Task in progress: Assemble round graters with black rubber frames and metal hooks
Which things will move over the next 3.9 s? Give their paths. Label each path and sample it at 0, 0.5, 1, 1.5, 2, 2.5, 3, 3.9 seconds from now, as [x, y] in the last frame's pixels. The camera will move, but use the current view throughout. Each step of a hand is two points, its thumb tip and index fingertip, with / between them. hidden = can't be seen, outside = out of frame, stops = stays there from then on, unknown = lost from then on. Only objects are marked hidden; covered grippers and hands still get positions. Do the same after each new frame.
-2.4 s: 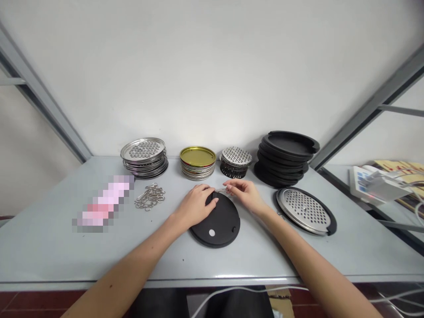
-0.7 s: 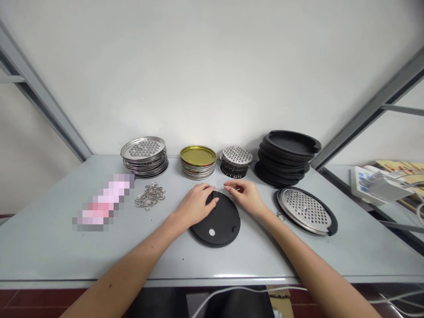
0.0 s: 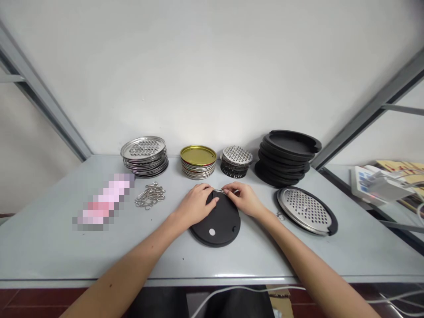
round grater with black rubber frame: [215, 219] [215, 219] [216, 219] [220, 214] [214, 185] [224, 192] [234, 205] [213, 186]
small metal hook: [219, 191] [220, 192] [223, 188] [225, 188] hidden hidden hidden [233, 210]
left hand: [217, 198]/[216, 192] [217, 199]/[215, 192] [224, 222]/[225, 197] [217, 249]/[231, 204] [211, 187]/[213, 180] [210, 184]/[207, 169] [227, 220]/[227, 198] [199, 169]/[201, 167]
right hand: [225, 191]/[222, 192] [224, 191]/[223, 194] [228, 187]/[226, 190] [227, 188]/[225, 185] [234, 182]/[224, 182] [237, 175]/[229, 179] [230, 183]/[224, 190] [264, 163]/[234, 168]

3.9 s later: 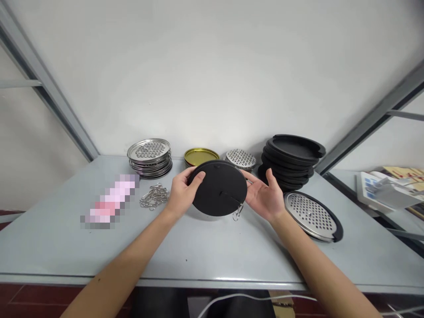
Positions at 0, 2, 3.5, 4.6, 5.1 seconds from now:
round grater with black rubber frame: [217, 188] [367, 215] [319, 214] stops
left hand: [204, 172]/[205, 169] [215, 180]/[217, 189] [215, 182]/[220, 195] [205, 192]/[212, 191] [200, 188]/[205, 188]
right hand: [268, 167]/[238, 171] [377, 227]/[366, 202] [328, 236]/[314, 210] [233, 210]/[224, 206] [223, 184]/[218, 185]

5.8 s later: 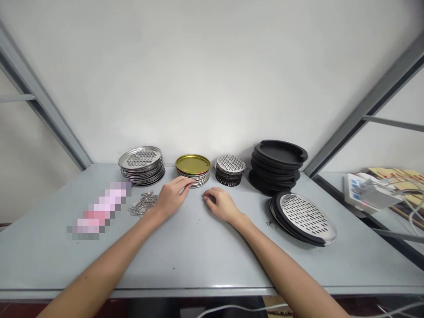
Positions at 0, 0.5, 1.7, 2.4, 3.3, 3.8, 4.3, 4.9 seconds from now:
left hand: [190, 185]/[197, 183] [187, 187]/[187, 188] [182, 182]/[180, 189] [185, 184]/[184, 191] [187, 183]/[186, 188] [183, 182]/[182, 185] [183, 182]/[186, 168] [181, 179]/[186, 177]

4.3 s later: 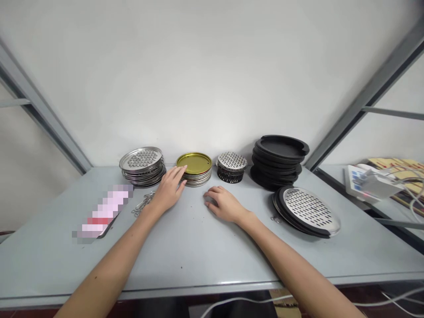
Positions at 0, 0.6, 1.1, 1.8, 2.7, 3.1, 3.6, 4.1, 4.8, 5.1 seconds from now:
gold tin plate with red underside: [194, 163] [190, 165] [190, 165] [193, 170] [199, 189] [213, 179] [216, 185] [205, 202] [209, 203] [209, 203]
left hand: [185, 181]/[187, 167] [183, 178]/[188, 176] [182, 177]/[186, 175] [188, 187]/[193, 184] [181, 182]/[184, 178] [182, 185]/[182, 173] [187, 187]/[184, 170] [181, 182]/[181, 171] [201, 225]/[204, 199] [201, 226]/[204, 198]
right hand: [207, 203]/[203, 198] [208, 203]/[203, 198] [207, 203]/[203, 198] [212, 197]/[207, 192] [216, 201]/[208, 193] [230, 174]/[226, 173] [222, 185]/[221, 185] [210, 224]/[208, 221] [230, 178]/[229, 170] [230, 179]/[229, 169]

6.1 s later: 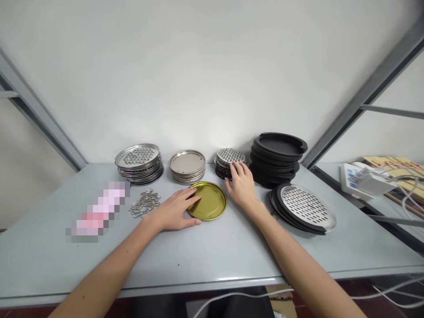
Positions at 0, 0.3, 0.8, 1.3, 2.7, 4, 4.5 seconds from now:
perforated silver and yellow disc: [231, 156] [231, 156] [232, 156] [230, 157] [208, 167] [202, 181] [203, 183]
left hand: [199, 224]/[202, 196] [199, 223]/[202, 196] [199, 223]/[202, 196] [199, 223]/[202, 196] [187, 186]/[184, 173] [190, 183]/[190, 185] [191, 183]/[190, 187]
right hand: [227, 178]/[230, 164] [227, 177]/[231, 162] [228, 174]/[230, 162] [232, 173]/[234, 165] [227, 179]/[221, 170] [218, 178]/[215, 175] [218, 179]/[215, 180]

